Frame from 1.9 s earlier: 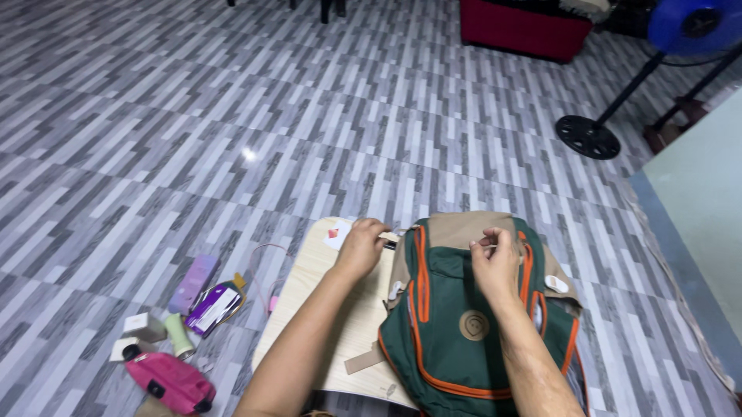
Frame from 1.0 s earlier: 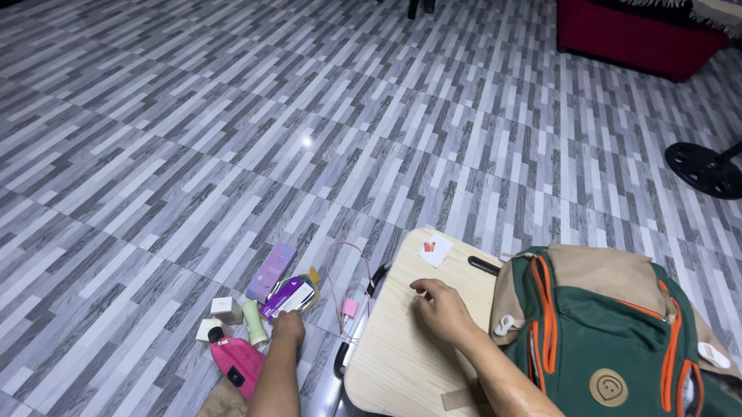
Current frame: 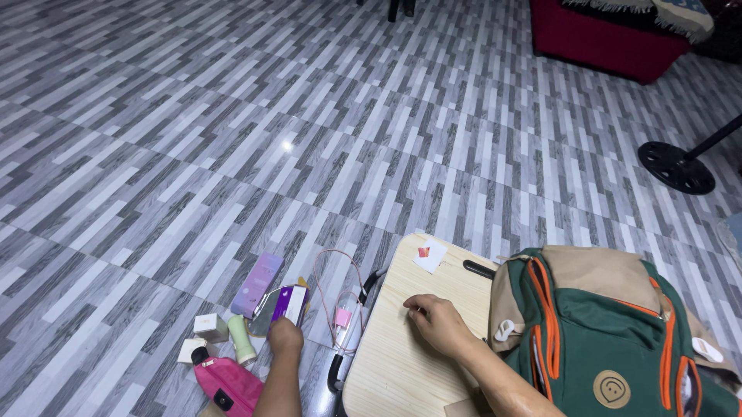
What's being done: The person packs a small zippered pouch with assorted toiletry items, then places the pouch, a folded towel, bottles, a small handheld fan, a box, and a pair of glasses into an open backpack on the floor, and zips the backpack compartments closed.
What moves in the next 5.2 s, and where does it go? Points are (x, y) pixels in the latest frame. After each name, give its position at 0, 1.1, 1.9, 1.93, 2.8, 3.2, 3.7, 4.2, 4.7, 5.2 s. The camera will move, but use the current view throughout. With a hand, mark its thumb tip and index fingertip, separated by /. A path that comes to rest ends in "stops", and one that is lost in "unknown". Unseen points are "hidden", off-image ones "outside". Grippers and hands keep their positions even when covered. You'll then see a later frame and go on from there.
purple and white box: (290, 306) (568, 324) outside outside outside outside outside outside outside outside
green and tan backpack with orange zippers: (601, 336) (601, 336) (601, 395) (599, 395) (616, 416) (602, 407) (595, 399) (610, 407) (616, 407) outside
left hand: (292, 325)/(285, 319) (521, 328)/(550, 308) outside outside (654, 400)/(645, 387) (632, 293)/(626, 283) (593, 296)/(594, 290) (615, 362)/(608, 330) (612, 379)/(607, 336) (646, 316)/(621, 306)
right hand: (411, 313)/(407, 306) (584, 357)/(579, 323) outside outside outside outside outside outside outside outside

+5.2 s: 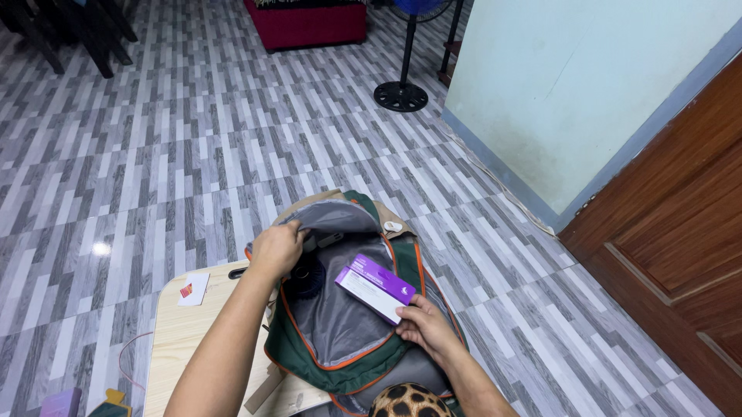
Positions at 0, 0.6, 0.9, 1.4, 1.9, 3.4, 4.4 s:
purple and white box: (376, 288) (372, 247) (368, 236) hidden hidden hidden hidden
green and tan backpack with orange zippers: (350, 301) (351, 297) (349, 294) (346, 294) (353, 294) (342, 255) (342, 255)
left hand: (308, 229)/(298, 231) (319, 236)/(307, 238) (318, 237)/(307, 240) (319, 241)/(308, 243) (328, 284)/(318, 245) outside outside
right hand: (399, 308)/(397, 302) (375, 255)/(375, 256) (362, 233)/(360, 235) (360, 231)/(358, 226) (367, 269)/(370, 253) (164, 340)/(157, 333) (154, 351)/(149, 347)

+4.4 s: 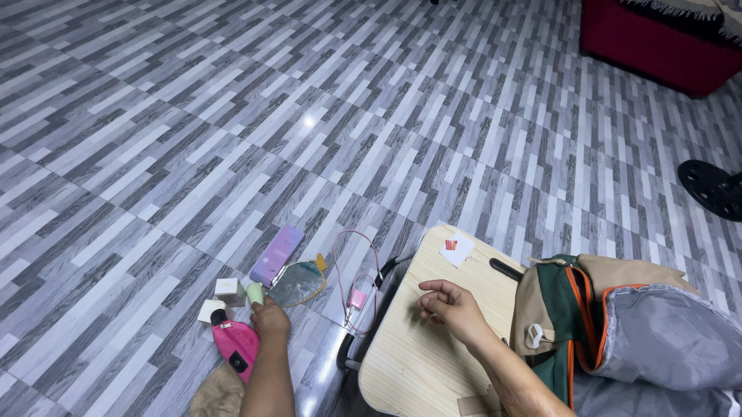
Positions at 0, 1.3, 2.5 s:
green and tan backpack with orange zippers: (632, 342) (632, 342) (610, 411)
light green flashlight: (256, 297) (361, 268) outside
left hand: (273, 305)/(266, 295) (372, 289)/(362, 278) outside/(646, 359)
right hand: (426, 300)/(420, 290) (452, 323)/(444, 309) outside

